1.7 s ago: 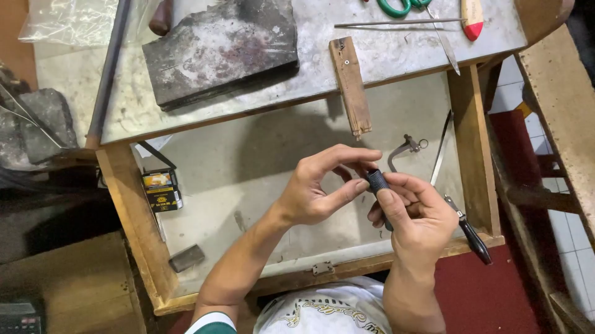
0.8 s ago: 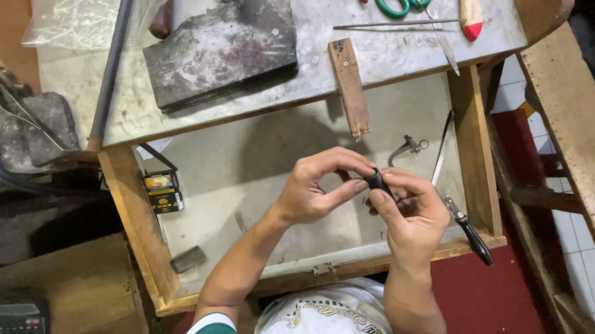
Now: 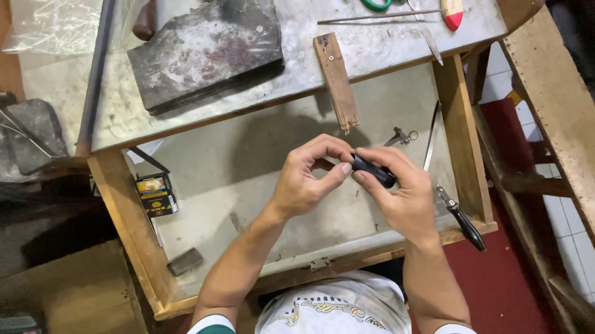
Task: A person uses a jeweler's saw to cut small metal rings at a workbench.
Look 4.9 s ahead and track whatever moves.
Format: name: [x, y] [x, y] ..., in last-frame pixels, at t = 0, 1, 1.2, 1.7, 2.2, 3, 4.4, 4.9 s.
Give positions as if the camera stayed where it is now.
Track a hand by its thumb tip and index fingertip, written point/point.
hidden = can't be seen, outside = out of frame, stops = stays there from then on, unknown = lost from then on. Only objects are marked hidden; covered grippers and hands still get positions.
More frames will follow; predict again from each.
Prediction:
curved black ribbed piece: [373, 171] [329, 195] [329, 195] [329, 196] [330, 197] [332, 200] [351, 191] [367, 195]
thin silver wire ring: [413, 135] hidden hidden [411, 162] [407, 169] [407, 167] [347, 175] [350, 184]
left hand: [349, 165]/[351, 163] [324, 182]/[326, 184] [323, 180]/[324, 179] [325, 184]/[326, 180] [328, 186]/[327, 181] [331, 188]/[330, 183] [348, 183]/[344, 174] [349, 196]/[344, 185]
right hand: [355, 172]/[358, 150] [422, 140]/[414, 133] [419, 137]/[421, 129] [410, 163]/[421, 155] [406, 173]/[419, 171] [410, 175]/[415, 173] [341, 194]/[342, 167] [350, 197]/[358, 181]

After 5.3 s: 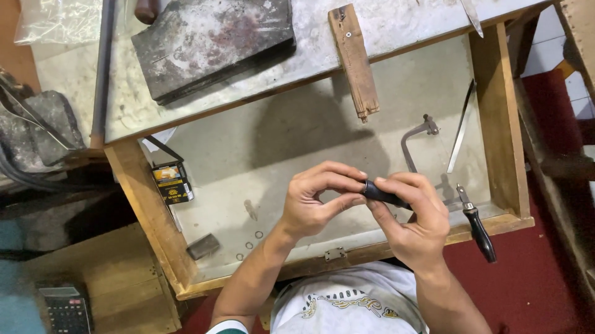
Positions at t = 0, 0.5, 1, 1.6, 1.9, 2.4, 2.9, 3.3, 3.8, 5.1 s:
curved black ribbed piece: [386, 195] [384, 196] [383, 198] [382, 199] [383, 198] [382, 200] [383, 200] [381, 202] stops
thin silver wire ring: [366, 187] [365, 189] [363, 192] [362, 194] [363, 194] [362, 196] [362, 194] [360, 197] [359, 202] [356, 199]
left hand: [365, 196]/[361, 187] [362, 197]/[361, 189] [361, 201]/[359, 194] [359, 200]/[358, 195] [361, 200]/[360, 194] [361, 201]/[358, 196] [363, 200]/[361, 196] [363, 202]/[360, 198] [362, 207]/[358, 204] [357, 205]/[353, 203]
right hand: [370, 193]/[378, 181] [369, 194]/[376, 183] [367, 198]/[374, 185] [366, 199]/[372, 186] [367, 198]/[373, 185] [366, 200]/[372, 187] [367, 201]/[372, 186] [366, 202]/[372, 188] [368, 206]/[372, 192] [363, 208]/[367, 192]

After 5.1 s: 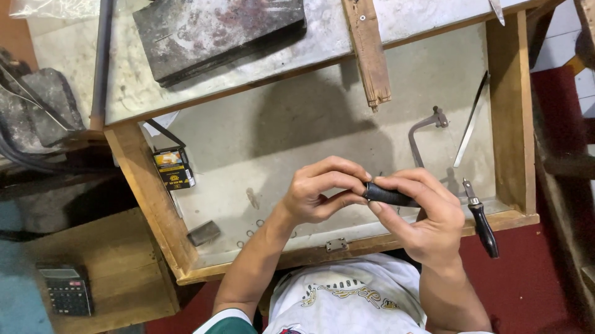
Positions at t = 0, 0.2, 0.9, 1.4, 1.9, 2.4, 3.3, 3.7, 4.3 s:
curved black ribbed piece: [390, 196] [391, 195] [391, 194] [391, 195] [392, 197] [391, 195] [389, 194] [382, 177] [372, 179]
thin silver wire ring: [366, 189] [367, 187] [367, 187] [367, 186] [368, 189] [366, 187] [364, 185] [362, 168] hidden
left hand: [368, 196]/[364, 193] [369, 193]/[365, 191] [369, 193]/[365, 190] [369, 192]/[365, 190] [369, 195]/[365, 193] [367, 192]/[365, 191] [366, 190]/[362, 188] [361, 172]/[358, 171] [356, 175]/[359, 173]
right hand: [373, 199]/[378, 183] [372, 197]/[378, 181] [372, 196]/[378, 180] [373, 197]/[377, 180] [372, 199]/[377, 182] [371, 199]/[376, 181] [371, 198]/[375, 178] [368, 177]/[368, 162] [366, 203]/[371, 163]

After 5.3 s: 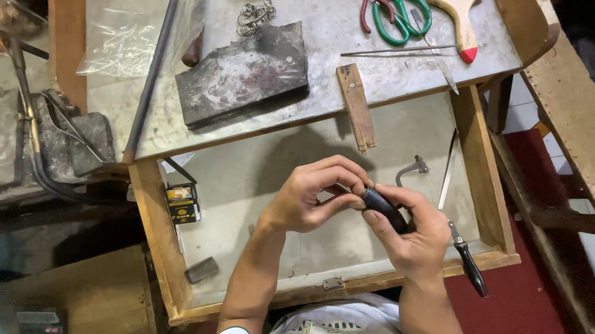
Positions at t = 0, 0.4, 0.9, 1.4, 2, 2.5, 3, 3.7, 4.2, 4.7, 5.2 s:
curved black ribbed piece: [386, 209] [389, 217] [385, 233] [385, 234] [386, 232] [386, 224] [366, 204] [365, 195] [366, 188] [370, 200] [369, 205]
thin silver wire ring: [366, 193] [367, 201] [363, 217] [363, 218] [364, 216] [364, 207] hidden hidden hidden hidden hidden
left hand: [359, 199]/[360, 195] [359, 207]/[362, 201] [354, 220]/[359, 215] [352, 220]/[360, 216] [355, 218]/[361, 214] [357, 211]/[359, 207] [349, 193]/[350, 195] [344, 185]/[347, 186] [347, 181]/[347, 181] [350, 194]/[350, 191] [357, 201]/[356, 199]
right hand: [370, 211]/[381, 188] [370, 221]/[385, 198] [363, 233]/[384, 217] [363, 232]/[383, 219] [365, 230]/[385, 216] [365, 225]/[383, 207] [355, 219]/[369, 185] [293, 277]/[304, 272] [297, 271]/[303, 267] [296, 270]/[305, 268] [299, 273]/[307, 271]

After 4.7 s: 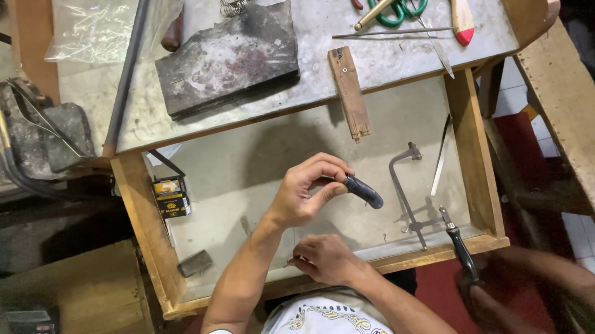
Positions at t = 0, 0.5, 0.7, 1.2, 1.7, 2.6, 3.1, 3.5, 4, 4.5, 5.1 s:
curved black ribbed piece: [364, 191] [363, 196] [365, 196] [353, 188] [357, 195] [367, 200] [368, 203] [370, 204] [373, 211] [371, 220] [369, 209]
long thin metal needle file: [393, 32] [393, 32] [393, 32] [393, 32] [396, 35] [460, 232] [450, 251] [454, 253] [463, 257] [455, 275] [458, 265]
left hand: [344, 186]/[344, 183] [351, 192]/[350, 190] [353, 192]/[350, 190] [336, 183]/[336, 183] [341, 190]/[342, 188] [353, 185]/[351, 187] [358, 189]/[358, 191] [358, 191]/[359, 192] [359, 196]/[362, 197] [358, 212]/[359, 210] [358, 202]/[363, 198]
right hand: [290, 261]/[299, 259] [294, 263]/[301, 261] [291, 266]/[302, 263] [328, 257]/[341, 254] [432, 34]/[442, 24] [385, 201]/[388, 199] [375, 201]/[383, 198] [381, 201]/[385, 200] [386, 207]/[394, 209] [388, 232]/[393, 230] [379, 213]/[390, 218]

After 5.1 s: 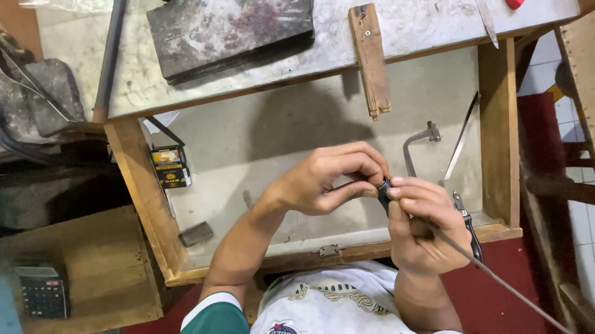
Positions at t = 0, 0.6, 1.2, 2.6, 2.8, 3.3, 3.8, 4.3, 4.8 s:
long thin metal needle file: [483, 267] [484, 265] [481, 250] [482, 245] stops
right hand: [395, 201]/[407, 207] [383, 189]/[397, 200] [380, 183]/[392, 192] [377, 180]/[389, 189] stops

